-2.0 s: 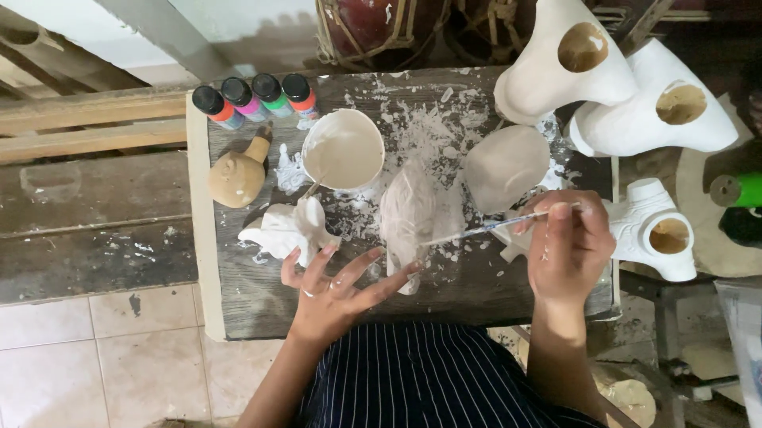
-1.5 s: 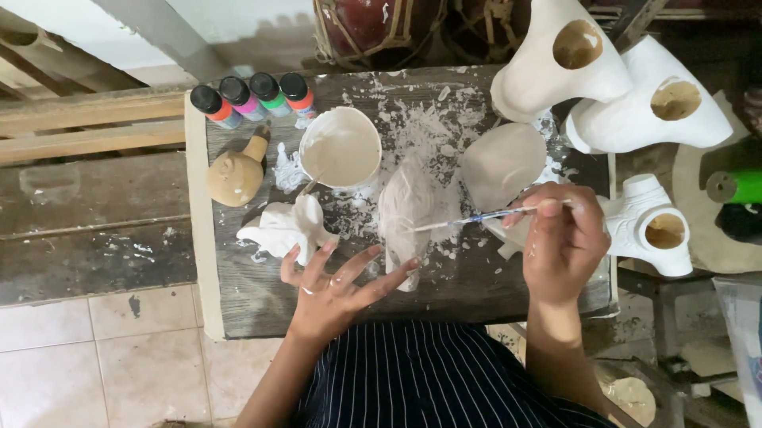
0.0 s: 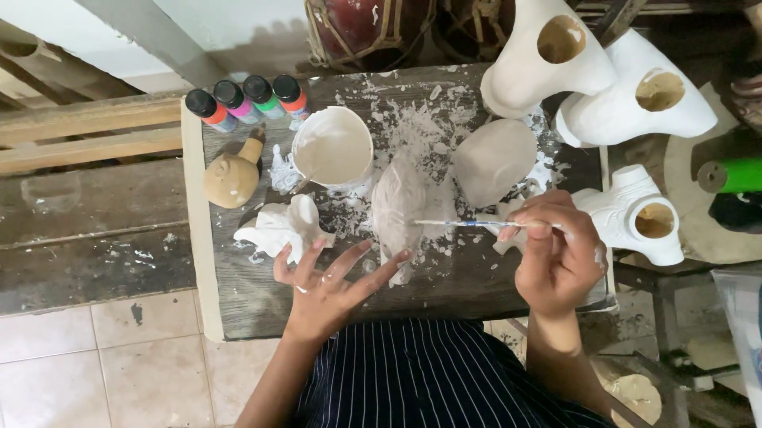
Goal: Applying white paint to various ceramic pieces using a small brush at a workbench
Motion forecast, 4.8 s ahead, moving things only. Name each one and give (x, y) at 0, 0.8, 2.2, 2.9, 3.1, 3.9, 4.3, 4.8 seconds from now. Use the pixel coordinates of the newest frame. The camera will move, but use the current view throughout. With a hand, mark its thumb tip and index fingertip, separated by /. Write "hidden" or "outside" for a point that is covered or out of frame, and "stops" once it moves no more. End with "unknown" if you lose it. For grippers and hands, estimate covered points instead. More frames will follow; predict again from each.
small blue and white paintbrush: (486, 224) (484, 227) (478, 293) (477, 305) (477, 303) (487, 270) (487, 277) (483, 284)
left hand: (372, 260)/(407, 266) (374, 257)/(404, 262) (388, 277)/(397, 257) (390, 275)/(394, 250) stops
right hand: (538, 219)/(517, 221) (543, 224)/(529, 225) (533, 306)/(508, 298) (525, 324)/(503, 314) (524, 318)/(502, 311) (534, 278)/(513, 273) (519, 285)/(502, 279) (511, 291)/(492, 284)

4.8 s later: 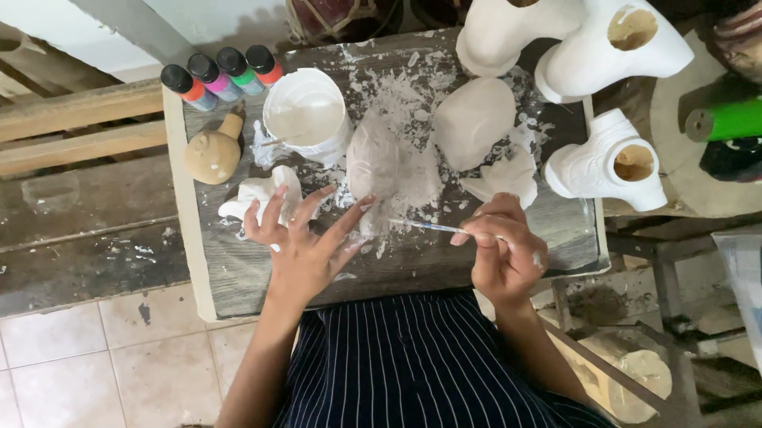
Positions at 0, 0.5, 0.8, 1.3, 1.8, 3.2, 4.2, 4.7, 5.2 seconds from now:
small blue and white paintbrush: (452, 229) (441, 223) (446, 217) (444, 230) (438, 246) (465, 137) (443, 222) (426, 230) (433, 232)
right hand: (479, 232)/(463, 230) (474, 219)/(460, 220) (485, 216)/(469, 217) (489, 224)/(474, 224) (492, 251)/(475, 256) (537, 116)/(524, 120) (478, 220)/(469, 216) (463, 228)/(450, 225) (475, 226)/(463, 225)

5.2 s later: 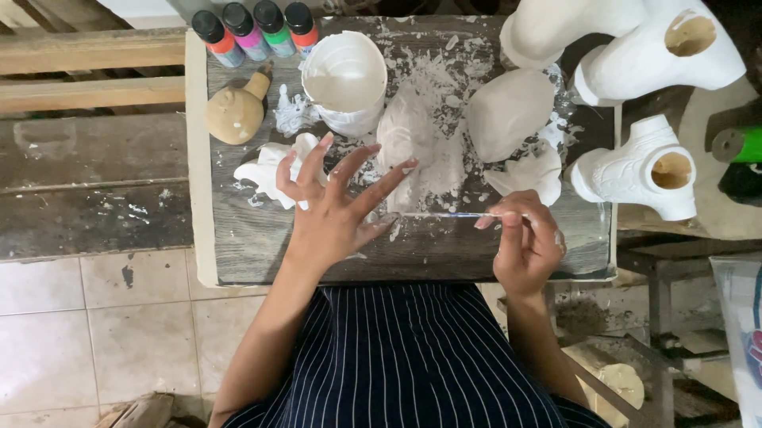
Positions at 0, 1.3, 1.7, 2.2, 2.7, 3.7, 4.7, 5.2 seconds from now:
small blue and white paintbrush: (464, 215) (490, 198) (478, 205) (480, 216) (467, 210) (491, 196) (469, 201) (479, 189)
left hand: (394, 209)/(407, 170) (396, 218)/(403, 165) (398, 217)/(405, 158) (395, 212)/(401, 155) (394, 216)/(400, 157) stops
right hand: (510, 213)/(496, 212) (525, 207)/(515, 198) (511, 212)/(501, 208) (507, 220)/(491, 214) (517, 206)/(499, 208) (536, 197)/(520, 196) (517, 199)/(502, 198) (529, 200)/(514, 190)

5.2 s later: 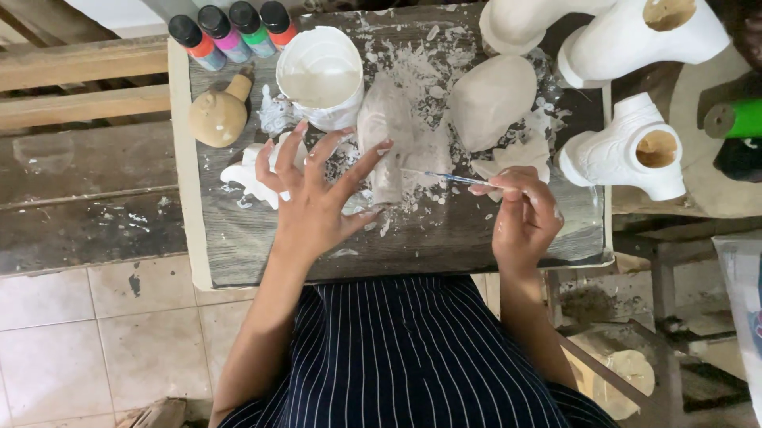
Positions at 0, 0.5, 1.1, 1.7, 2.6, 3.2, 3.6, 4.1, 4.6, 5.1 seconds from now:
small blue and white paintbrush: (460, 180) (459, 190) (457, 190) (467, 182) (455, 186) (420, 78) (327, 62) stops
white puppet head with pointed headdress: (385, 133) (385, 131) (385, 132) (384, 134) (382, 135) (379, 142) (374, 146) (376, 150) (384, 155) (404, 96)
left hand: (390, 205)/(379, 155) (383, 210)/(376, 154) (378, 208)/(376, 154) (381, 203)/(369, 158) (369, 208)/(366, 157) (364, 209)/(371, 173) (360, 215)/(374, 193) (349, 215)/(375, 205) (335, 204)/(367, 203) (363, 163)/(386, 143)
right hand: (511, 188)/(496, 179) (506, 185)/(495, 183) (504, 185)/(492, 181) (505, 178)/(490, 177) (497, 190)/(479, 186) (474, 72)/(451, 66) (403, 41)/(385, 43) (408, 82)/(383, 101) (413, 86)/(394, 101) (442, 12)/(426, 27)

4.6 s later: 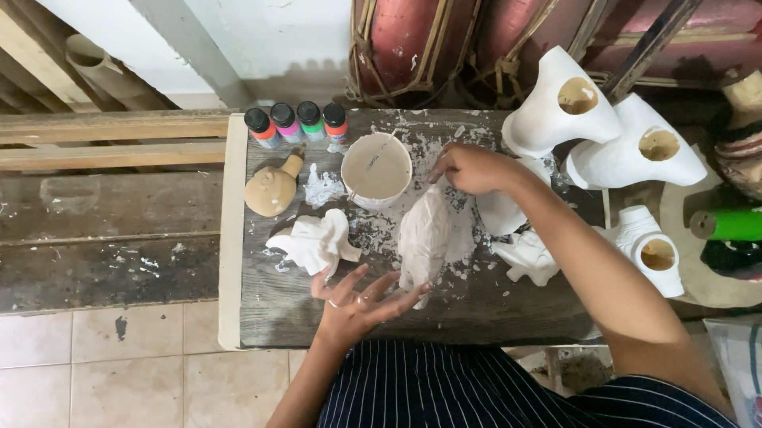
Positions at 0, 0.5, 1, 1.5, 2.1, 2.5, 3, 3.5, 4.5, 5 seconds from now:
white puppet head with pointed headdress: (425, 238) (445, 189) (447, 150) (455, 148) (452, 154) stops
left hand: (388, 284)/(421, 287) (412, 247)/(436, 233) (435, 207)/(417, 190) (451, 204)/(416, 183) (455, 225)/(441, 202) (444, 257)/(445, 255) (422, 269)/(402, 272) (416, 261)/(415, 257) (417, 273)/(400, 269) (425, 268)/(412, 264)
right hand: (450, 178)/(430, 188) (477, 124)/(461, 132) (501, 91)/(473, 108) (496, 90)/(490, 74) (500, 86)/(487, 77) (493, 167)/(497, 158) (460, 269)/(466, 270) (457, 255)/(457, 254) stops

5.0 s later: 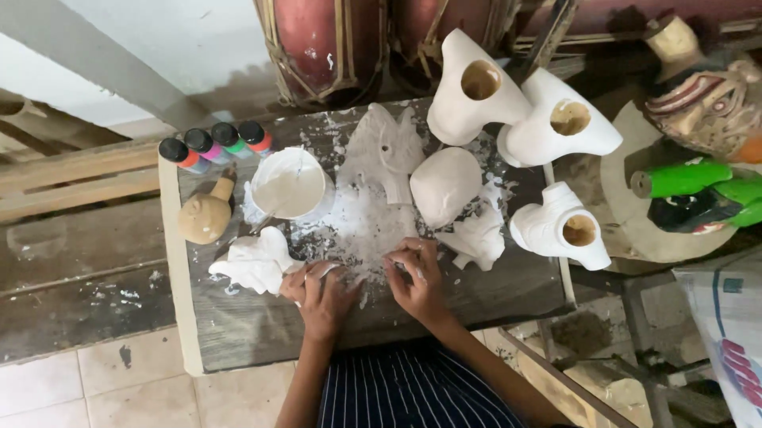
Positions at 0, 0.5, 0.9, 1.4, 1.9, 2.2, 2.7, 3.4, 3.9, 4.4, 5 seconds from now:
rounded white mask-like head piece: (445, 187) (445, 187) (445, 187) (445, 187) (445, 187) (440, 185) (443, 187) (430, 239) (394, 247) (367, 252) (359, 256)
left hand: (360, 277)/(347, 274) (363, 273)/(351, 265) (361, 268)/(352, 267) (365, 273)/(356, 270) (371, 286)/(361, 271) (371, 284)/(349, 271) (365, 290)/(353, 266) (377, 312)/(346, 271) (379, 319)/(330, 267) (372, 294)/(307, 259) (360, 291)/(293, 258)
right hand: (384, 260)/(387, 260) (385, 261)/(386, 258) (386, 264)/(394, 265) (388, 261)/(390, 257) (410, 239)/(432, 225) (423, 190)/(482, 143) (412, 206)/(480, 139) (446, 236)/(456, 176) (406, 247)/(420, 194) (359, 246)/(388, 203) (377, 236)/(381, 211)

